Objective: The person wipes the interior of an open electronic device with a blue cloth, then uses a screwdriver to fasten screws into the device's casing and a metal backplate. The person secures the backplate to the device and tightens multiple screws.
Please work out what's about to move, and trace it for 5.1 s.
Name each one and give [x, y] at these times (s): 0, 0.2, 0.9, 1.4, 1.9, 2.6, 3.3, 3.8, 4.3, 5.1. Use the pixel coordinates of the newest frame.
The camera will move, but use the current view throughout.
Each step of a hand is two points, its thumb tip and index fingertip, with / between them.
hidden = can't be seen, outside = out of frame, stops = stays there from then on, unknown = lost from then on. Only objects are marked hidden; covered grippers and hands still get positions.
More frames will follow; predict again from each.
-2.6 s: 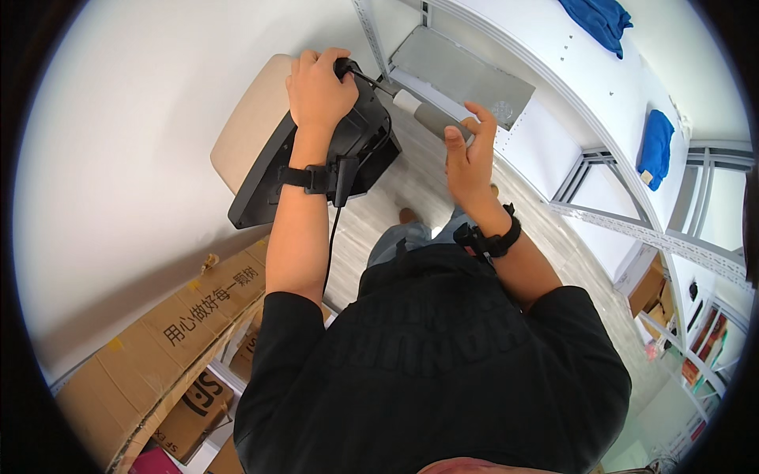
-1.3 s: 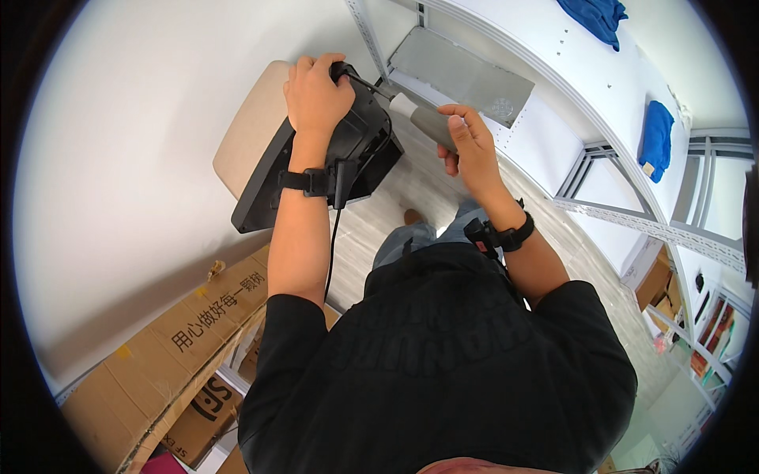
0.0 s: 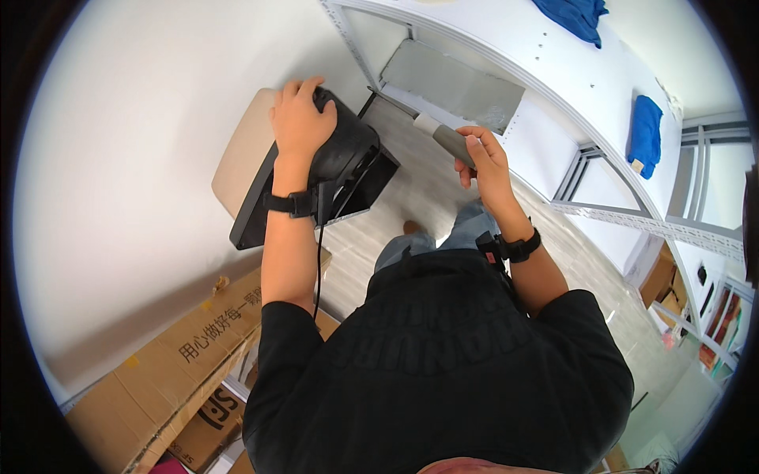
screwdriver with gray and white handle: [436, 130] [482, 124] [598, 125] [583, 95] [490, 114] [388, 240] [343, 273] [332, 272] [314, 266] [297, 276]
small metal screw: [544, 34] [544, 34] [534, 36] [528, 34] [412, 94] [313, 228] [291, 258] [265, 254] [246, 246] [242, 250]
left hand: [325, 103]/[321, 82] [382, 71]/[381, 51] [527, 41]/[524, 32] [517, 29]/[517, 34] [397, 99]/[405, 99] [308, 222]/[317, 220] [289, 249]/[296, 248] [266, 244]/[276, 245] [259, 229]/[235, 217] [256, 223]/[241, 218]
right hand: [470, 135]/[455, 134] [511, 140]/[498, 130] [610, 147]/[603, 127] [593, 110]/[587, 95] [513, 120]/[495, 110] [409, 246]/[395, 233] [365, 282]/[348, 269] [349, 281]/[336, 265] [328, 277]/[319, 261] [317, 294]/[300, 278]

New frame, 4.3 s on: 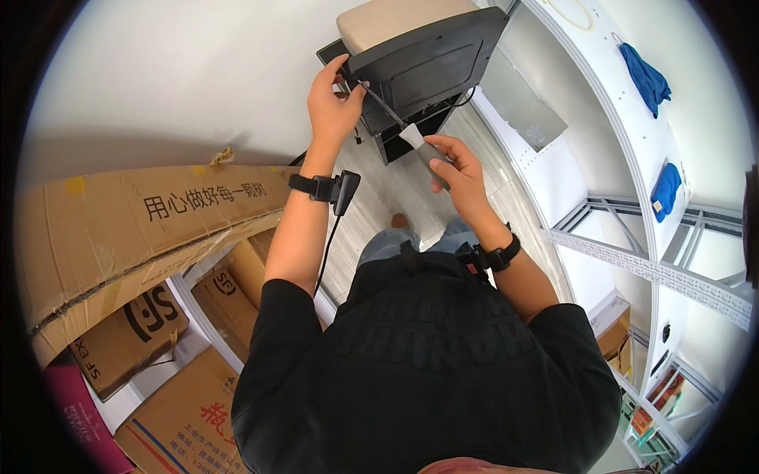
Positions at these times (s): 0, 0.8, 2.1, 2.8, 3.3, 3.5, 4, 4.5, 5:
screwdriver with gray and white handle: [420, 143] [406, 140] [406, 129] stops
right hand: [433, 161]/[428, 142] [416, 172]/[413, 143] [423, 161]/[461, 132] [429, 158]/[461, 130] [427, 159]/[463, 128] [422, 158]/[451, 130] [418, 159]/[440, 137] [423, 154]/[428, 136] [430, 150]/[429, 140]

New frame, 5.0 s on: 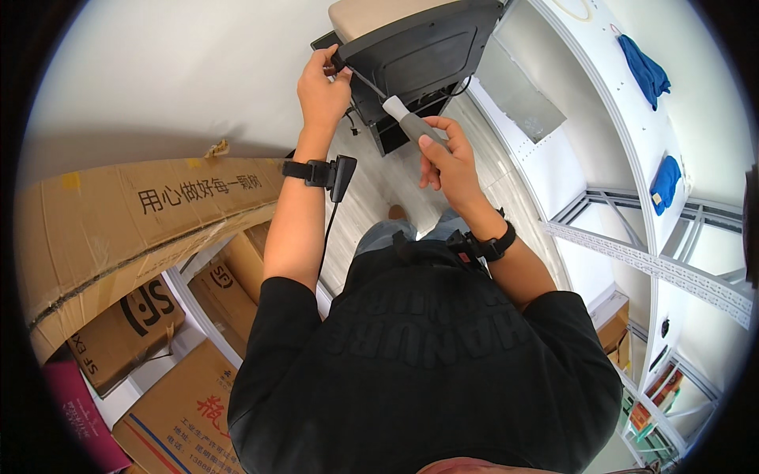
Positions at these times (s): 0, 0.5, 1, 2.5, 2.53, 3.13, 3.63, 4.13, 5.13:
screwdriver with gray and white handle: [403, 115] [405, 115] [435, 123] [639, 207] [640, 206] [615, 144] [585, 123] [540, 126] [505, 104]
small metal screw: hidden hidden hidden [631, 123] [632, 123] [584, 91] [533, 77] [497, 77] [470, 54]
left hand: [347, 69]/[337, 50] [347, 69]/[338, 51] [344, 67]/[334, 48] [632, 128]/[632, 121] [632, 128]/[632, 122] [584, 81]/[584, 88] [530, 69]/[533, 76] [495, 69]/[496, 77] [470, 86]/[460, 76]
right hand: [422, 137]/[421, 127] [425, 136]/[422, 129] [453, 149]/[454, 134] [640, 222]/[637, 215] [640, 221]/[638, 213] [622, 161]/[618, 147] [597, 139]/[590, 124] [548, 143]/[542, 126] [516, 120]/[509, 107]

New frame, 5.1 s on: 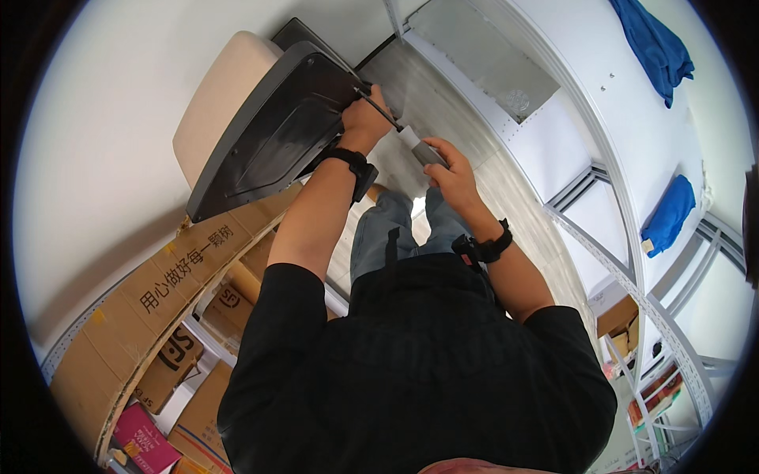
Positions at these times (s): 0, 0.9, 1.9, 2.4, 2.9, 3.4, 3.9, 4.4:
screwdriver with gray and white handle: [415, 143] [402, 137] [400, 141] [414, 147] [550, 177] [589, 193] [541, 164] [410, 207]
small metal screw: [612, 75] [612, 75] [612, 75] [612, 75] [612, 75] [600, 66] [504, 85] [318, 198]
left hand: [387, 109]/[375, 98] [387, 112]/[375, 100] [389, 110]/[377, 99] [388, 112]/[376, 97] [515, 78]/[515, 67] [594, 70]/[593, 65] [482, 70]/[489, 77] [310, 189]/[319, 188]
right hand: [428, 167]/[423, 144] [416, 159]/[425, 141] [418, 152]/[412, 156] [431, 163]/[424, 163] [555, 201]/[552, 179] [590, 216]/[591, 195] [558, 184]/[549, 161] [432, 215]/[413, 199]

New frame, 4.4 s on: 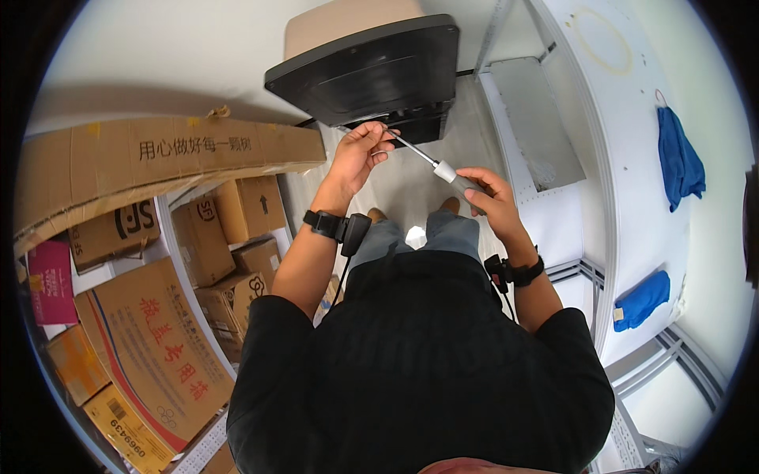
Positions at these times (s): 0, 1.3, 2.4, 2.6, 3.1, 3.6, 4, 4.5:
screwdriver with gray and white handle: [453, 178] [343, 170] [338, 162] [337, 160] [336, 161] [335, 160] [331, 158] [354, 181]
small metal screw: [387, 130] [321, 117] [314, 114] [315, 113] [313, 113] [311, 113] [307, 113] hidden
left hand: [377, 125]/[385, 128] [322, 115]/[328, 114] [326, 109]/[322, 101] [325, 109]/[321, 103] [328, 109]/[319, 103] [325, 110]/[321, 100] stops
right hand: [468, 192]/[458, 173] [340, 187]/[349, 172] [336, 180]/[349, 164] [334, 179]/[351, 166] [340, 168]/[347, 169] [335, 168]/[344, 171] [332, 167]/[339, 170] [358, 191]/[360, 191]

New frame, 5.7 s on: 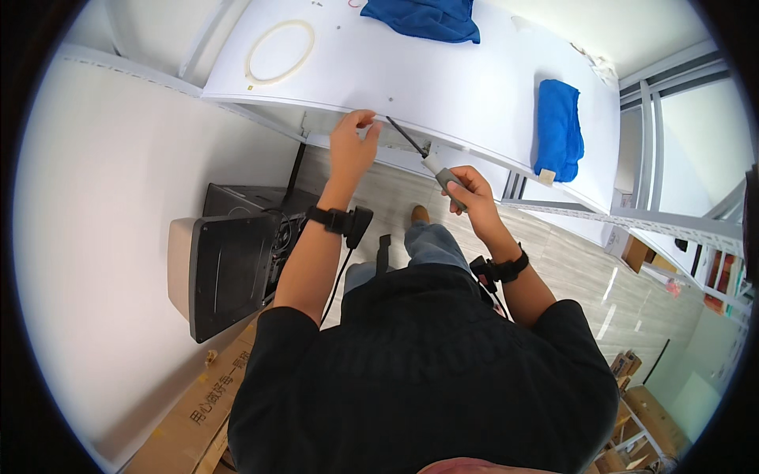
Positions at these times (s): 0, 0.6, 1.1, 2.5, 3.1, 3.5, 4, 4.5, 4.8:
screwdriver with gray and white handle: [439, 169] [454, 156] [377, 181] [305, 319] [299, 315] stops
small metal screw: [390, 98] [374, 106] [305, 171] [267, 304] [263, 303] stops
left hand: [376, 127]/[370, 117] [386, 102]/[384, 100] [302, 174]/[308, 172] [268, 305]/[271, 302] [269, 298]/[261, 295] stops
right hand: [449, 183]/[445, 179] [464, 168]/[460, 164] [391, 188]/[381, 175] [311, 327]/[309, 316] [304, 323]/[304, 311] [306, 323]/[311, 309] [304, 315]/[311, 312] [302, 315]/[310, 315] [300, 317]/[308, 319]

